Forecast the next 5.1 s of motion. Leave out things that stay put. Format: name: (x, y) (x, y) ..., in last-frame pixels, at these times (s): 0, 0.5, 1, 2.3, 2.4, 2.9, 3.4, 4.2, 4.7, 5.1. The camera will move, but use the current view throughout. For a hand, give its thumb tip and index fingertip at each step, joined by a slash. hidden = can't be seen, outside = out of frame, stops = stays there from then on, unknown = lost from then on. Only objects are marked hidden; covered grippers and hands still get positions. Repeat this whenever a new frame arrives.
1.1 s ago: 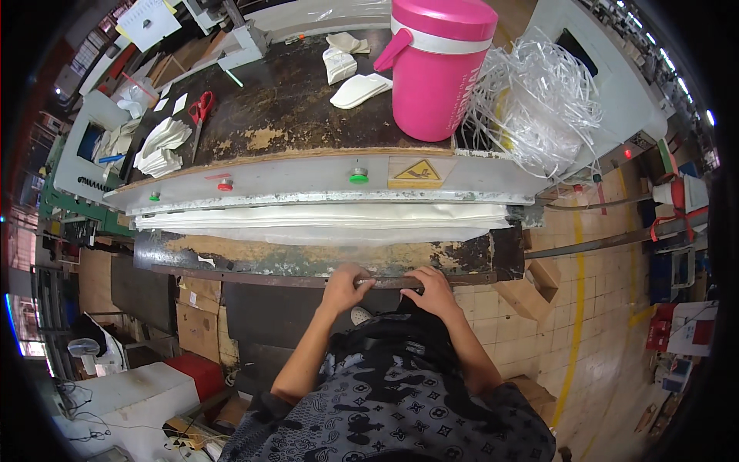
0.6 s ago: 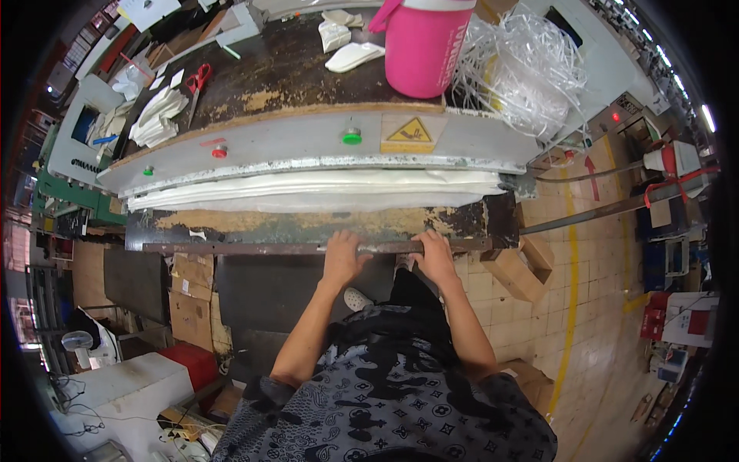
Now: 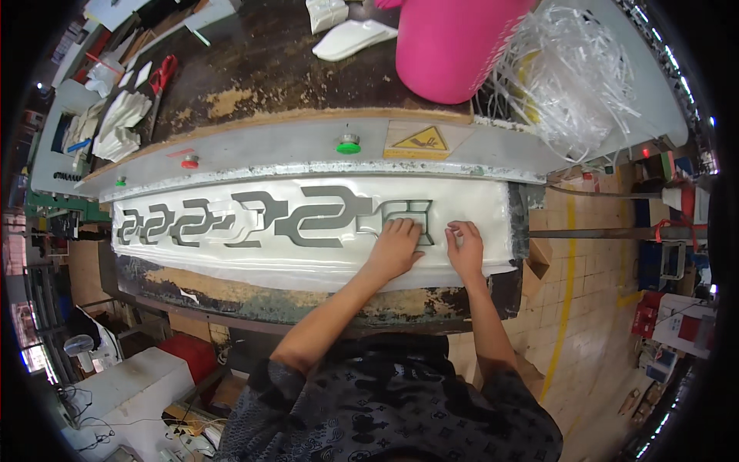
green metal cutting die: (402, 219) (314, 226) (416, 228) (421, 214) (422, 211) hidden hidden hidden (419, 206) (416, 218)
worn sliding press table: (312, 283) (312, 283) (312, 283) (312, 283) (312, 283) (309, 267) (306, 253) (308, 265) (312, 292) (312, 292)
left hand: (422, 248)/(419, 231) (327, 242)/(312, 229) (403, 212)/(401, 222) (395, 240)/(388, 216) (395, 237)/(388, 211) (354, 141)/(342, 162) (367, 282)/(358, 270) (370, 301)/(358, 296) (454, 228)/(450, 210) (451, 235)/(449, 217)
right hand: (448, 232)/(452, 227) (443, 253)/(449, 244) (438, 245)/(441, 223) (425, 239)/(450, 219) (425, 236)/(451, 215) (400, 300)/(408, 283) (406, 284)/(417, 269) (416, 300)/(423, 289) (464, 232)/(468, 231) (460, 241)/(465, 240)

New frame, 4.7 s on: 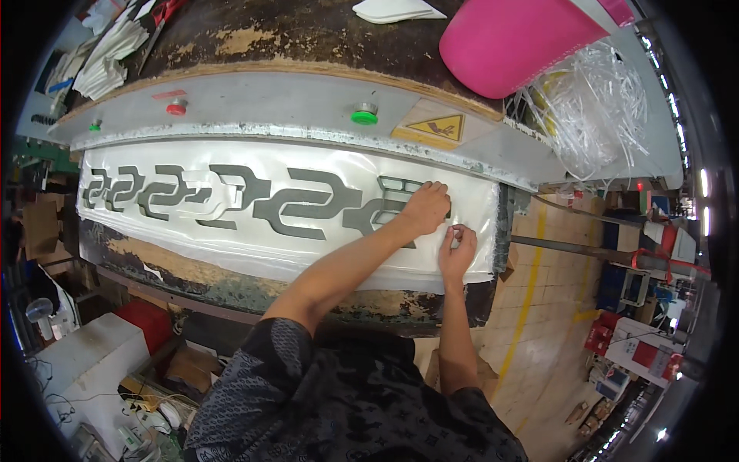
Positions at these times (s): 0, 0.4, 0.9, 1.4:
green metal cutting die: (409, 196) (405, 208) (295, 241) (341, 352)
left hand: (442, 224)/(440, 206) (438, 231)/(439, 212) (299, 267)/(276, 217) (329, 362)/(339, 331)
right hand: (450, 230)/(454, 230) (446, 238)/(451, 238) (423, 246)/(432, 238) (345, 381)/(341, 316)

